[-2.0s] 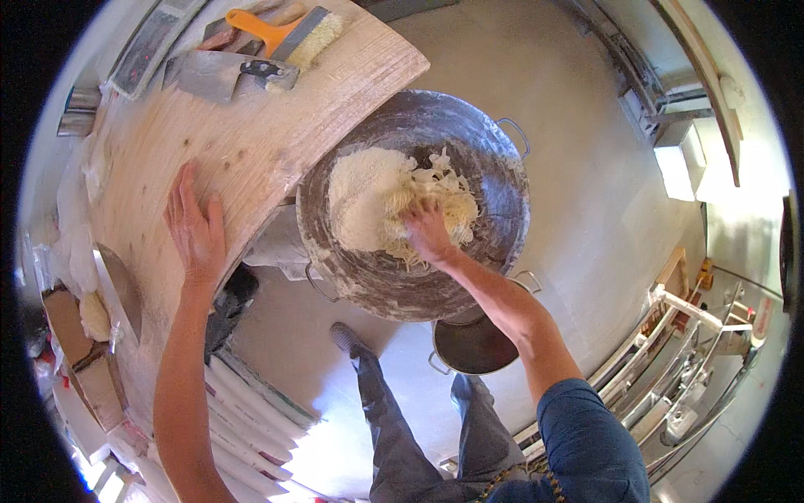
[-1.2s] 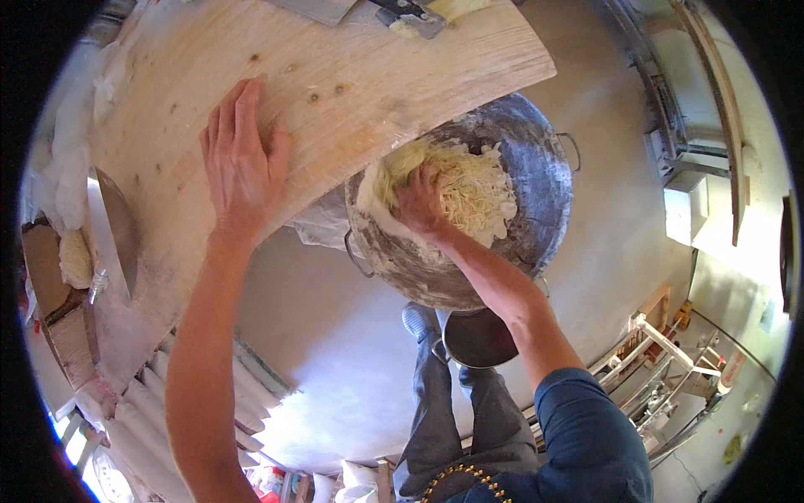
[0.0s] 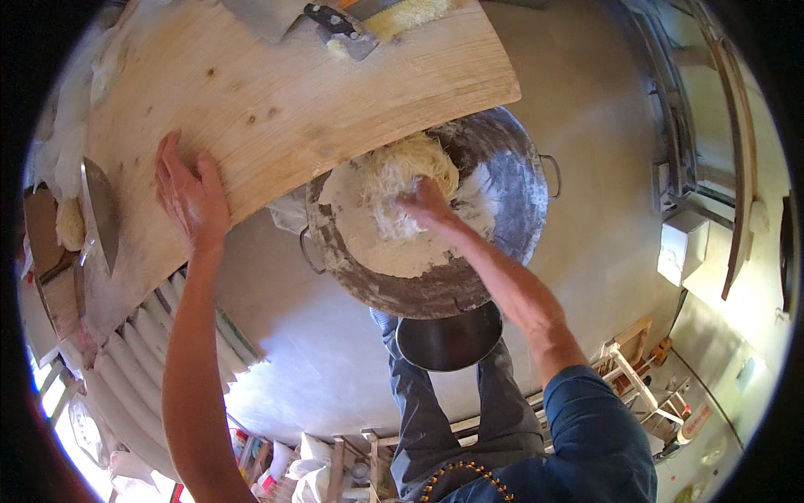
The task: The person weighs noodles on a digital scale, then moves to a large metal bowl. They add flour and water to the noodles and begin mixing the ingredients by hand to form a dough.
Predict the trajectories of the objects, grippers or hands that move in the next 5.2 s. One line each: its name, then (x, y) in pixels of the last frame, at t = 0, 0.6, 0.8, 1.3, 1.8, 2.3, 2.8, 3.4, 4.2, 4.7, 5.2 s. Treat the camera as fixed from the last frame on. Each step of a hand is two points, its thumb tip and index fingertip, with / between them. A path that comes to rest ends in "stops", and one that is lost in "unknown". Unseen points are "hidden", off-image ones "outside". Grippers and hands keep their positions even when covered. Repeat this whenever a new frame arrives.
floury noodle mixture: (404, 186) (405, 192) (413, 202) (416, 200) (419, 191) (403, 194) (414, 187) (414, 183) (415, 209) (407, 196) (406, 187)
right hand: (396, 201)/(410, 191) (441, 204)/(446, 192) (439, 239)/(447, 221) (439, 213)/(448, 200) (371, 132)/(384, 111) (399, 265)/(390, 259) (483, 234)/(474, 215) (382, 235)/(391, 209) (412, 215)/(396, 194) (428, 234)/(408, 204) (403, 210)/(409, 176)

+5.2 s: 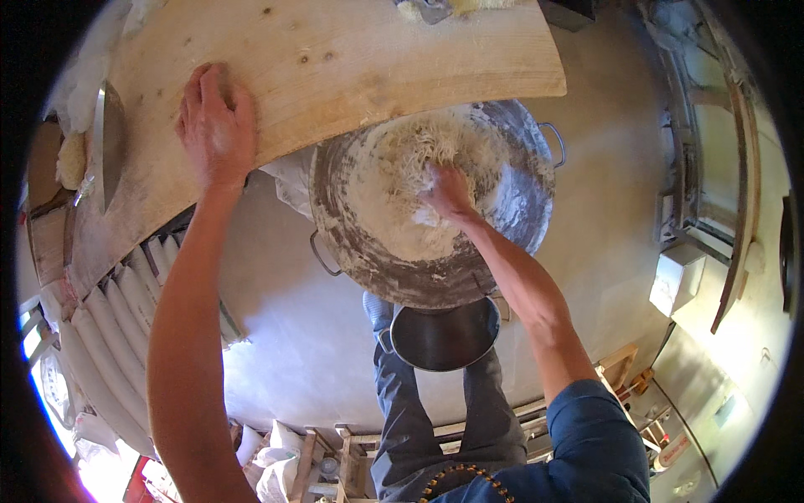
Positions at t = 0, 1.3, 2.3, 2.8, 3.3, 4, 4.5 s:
floury noodle mixture: (425, 176) (433, 200) (422, 197) (439, 194) (433, 186) (433, 188) (424, 191)
right hand: (419, 199)/(430, 165) (475, 221)/(485, 211) (448, 229)/(434, 218) (454, 273)/(446, 260) (403, 247)/(408, 216) (454, 223)/(436, 214) (452, 202)/(455, 170)

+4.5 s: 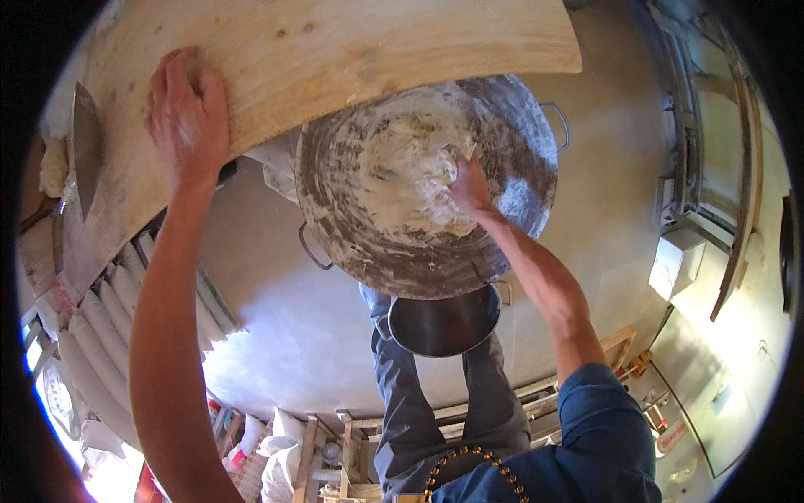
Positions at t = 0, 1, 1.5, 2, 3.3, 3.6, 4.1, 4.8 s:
left hand: (204, 77)/(192, 49) (207, 73)/(192, 48) (210, 74)/(193, 48) (208, 73)/(194, 46) (199, 88)/(183, 61) stops
right hand: (449, 185)/(452, 151) (446, 228)/(433, 205) (399, 140)/(400, 119) (443, 180)/(419, 165) (440, 227)/(454, 182) (426, 229)/(437, 201) (483, 104)/(492, 95) (447, 242)/(435, 225)

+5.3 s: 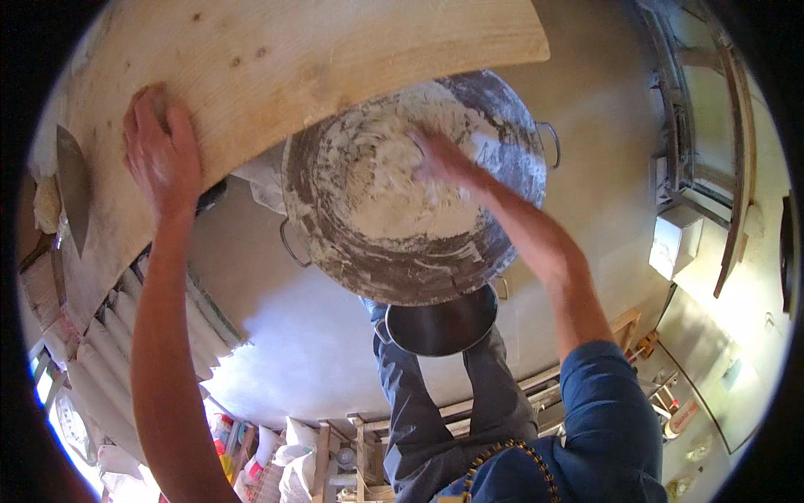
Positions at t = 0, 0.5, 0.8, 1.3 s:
floury noodle mixture: (404, 174) (418, 195) (406, 180) (419, 178)
right hand: (412, 173)/(403, 132) (423, 262)/(420, 234) (405, 158)/(403, 132) (417, 233)/(412, 201)

